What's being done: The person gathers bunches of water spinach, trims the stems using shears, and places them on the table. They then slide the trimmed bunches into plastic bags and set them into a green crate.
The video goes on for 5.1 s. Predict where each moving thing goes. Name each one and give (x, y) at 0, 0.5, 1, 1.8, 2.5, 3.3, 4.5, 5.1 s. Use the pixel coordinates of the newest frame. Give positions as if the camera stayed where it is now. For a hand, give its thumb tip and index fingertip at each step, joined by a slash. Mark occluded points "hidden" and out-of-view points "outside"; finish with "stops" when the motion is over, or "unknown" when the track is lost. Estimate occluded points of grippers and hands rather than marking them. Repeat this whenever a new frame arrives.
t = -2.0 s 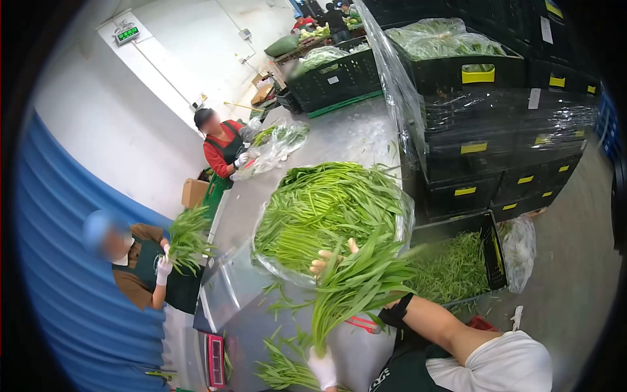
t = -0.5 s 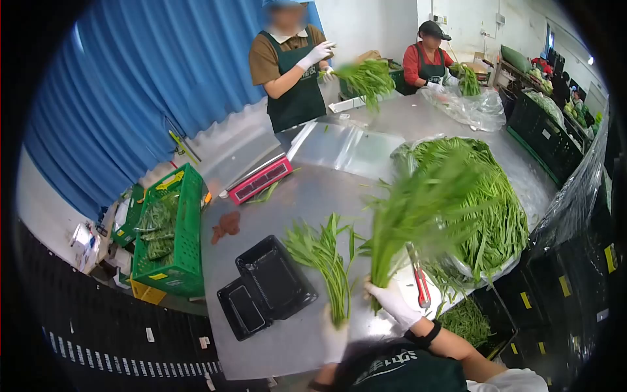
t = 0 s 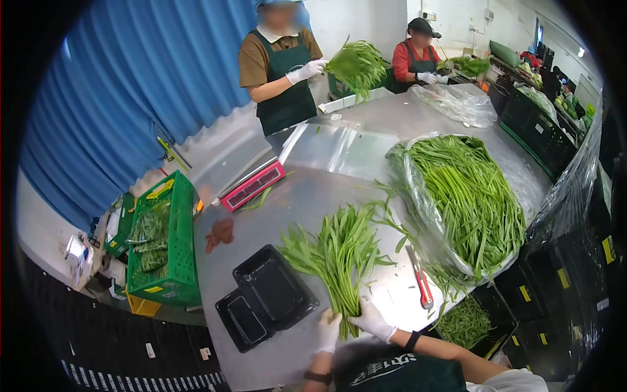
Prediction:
bunch of water spinach: (338, 267) (348, 259) (374, 248) (378, 253) (391, 291) (481, 316) (476, 314) (504, 326)
red-handled knife: (421, 282) (421, 282) (421, 282) (421, 282) (419, 271) (518, 270) (504, 313) (516, 316)
left hand: (340, 314)/(331, 307) (359, 301)/(356, 297) (348, 308)/(346, 299) (383, 302)/(391, 280) (407, 285)/(404, 276) (482, 328)/(483, 321) (488, 310)/(491, 303) (513, 318)/(510, 318)
right hand: (347, 317)/(355, 300) (353, 309)/(354, 299) (380, 294)/(377, 291) (397, 292)/(396, 287) (422, 280)/(427, 276) (499, 298)/(497, 272) (498, 315)/(498, 315) (507, 321)/(512, 317)

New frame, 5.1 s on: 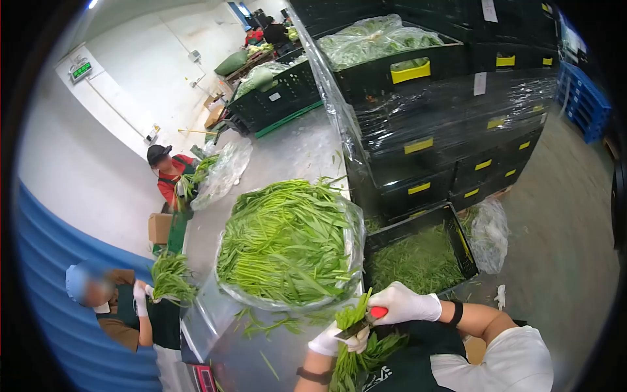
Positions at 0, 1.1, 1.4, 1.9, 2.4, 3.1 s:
bunch of water spinach: (357, 348) (295, 382) (279, 385) (289, 360) (305, 344) (329, 355)
red-handled knife: (364, 321) (324, 329) stops
left hand: (356, 336)/(364, 327) outside outside outside/(310, 391) outside outside
right hand: (374, 320)/(376, 309) outside/(232, 379) outside outside (332, 355)/(321, 349) (267, 317)/(255, 341)

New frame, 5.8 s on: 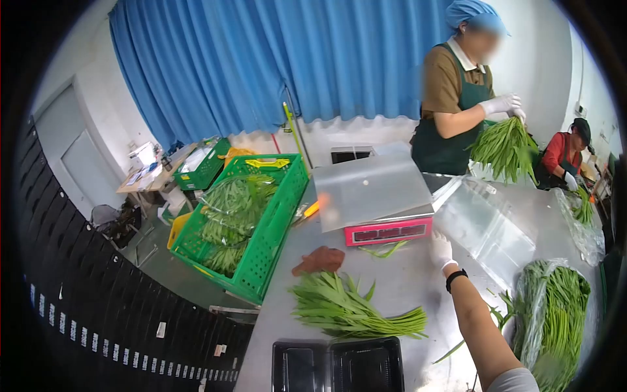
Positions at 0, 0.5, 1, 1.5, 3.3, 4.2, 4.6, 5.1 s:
bunch of water spinach: hidden hidden hidden hidden hidden (574, 309) (597, 303) (568, 340)

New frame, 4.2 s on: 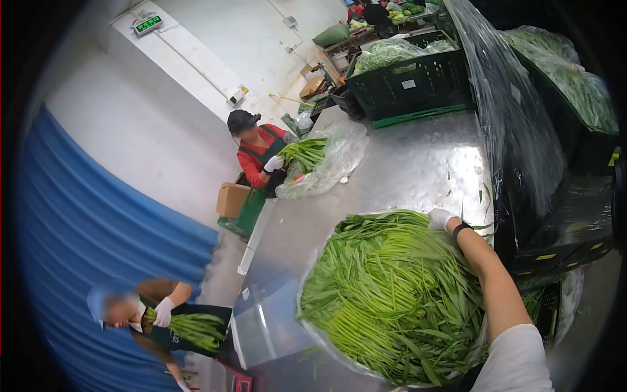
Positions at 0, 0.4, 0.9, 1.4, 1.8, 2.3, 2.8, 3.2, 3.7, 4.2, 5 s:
bunch of water spinach: (387, 221) (378, 208) (346, 349) (363, 343) (361, 349) (357, 353) (361, 353) (356, 358) outside outside outside
left hand: outside/(400, 390) (408, 391)/(415, 374) (370, 323)/(391, 309) (368, 336)/(374, 316) (365, 346)/(369, 328) (364, 353)/(372, 335) (369, 351)/(372, 328) (372, 350)/(377, 336) outside outside outside
right hand: (430, 230)/(433, 223) (418, 199)/(419, 191) (394, 352)/(381, 325) (424, 303)/(424, 313) (430, 231)/(421, 232) (408, 233)/(405, 218) (393, 288)/(398, 269) (392, 335)/(392, 319) outside (368, 380)/(366, 370) outside

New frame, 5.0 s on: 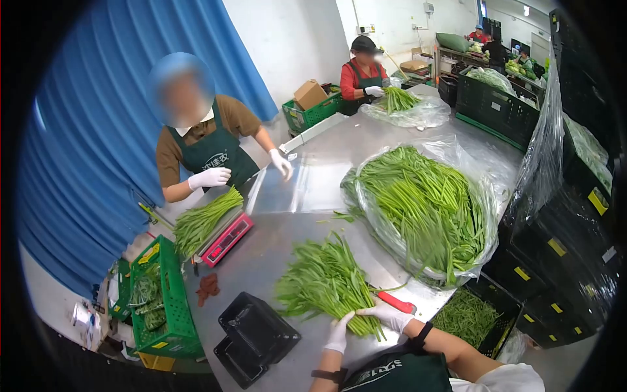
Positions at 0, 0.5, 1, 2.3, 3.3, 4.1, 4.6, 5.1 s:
bunch of water spinach: (330, 286) (344, 277) (355, 261) (325, 288) (329, 290) (350, 285) (380, 281) (384, 276)
small bunch of water spinach: hidden (310, 307) (304, 309) (323, 309) stops
left hand: (351, 314)/(348, 309) (335, 328)/(337, 326) (331, 339)/(323, 334) (337, 316)/(341, 311) (352, 322)/(349, 319) (377, 328)/(373, 321) (399, 325)/(399, 315) (397, 318)/(396, 309)
right hand: (358, 311)/(357, 298) (361, 311)/(356, 307) (362, 301)/(360, 292) (383, 282)/(384, 269) (358, 298)/(348, 302) (453, 274)/(448, 276) (413, 287)/(412, 274) (429, 290)/(433, 286)

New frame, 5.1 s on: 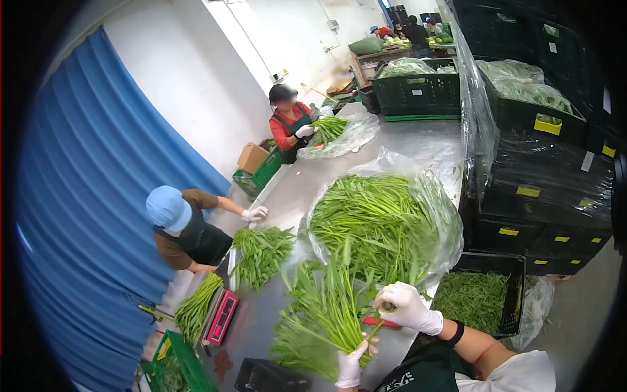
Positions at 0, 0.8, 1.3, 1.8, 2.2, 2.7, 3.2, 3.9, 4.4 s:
bunch of water spinach: (335, 312) (337, 310) (340, 308) (331, 311) (326, 312) (322, 314) (318, 314) (316, 311) (325, 307)
right hand: (380, 310)/(380, 307) (367, 326)/(369, 321) (416, 283)/(422, 276) (372, 312)/(374, 313) (369, 346)/(374, 341) (344, 332)/(336, 319) (341, 340)/(341, 326) (345, 337)/(353, 331) (368, 341)/(371, 334)

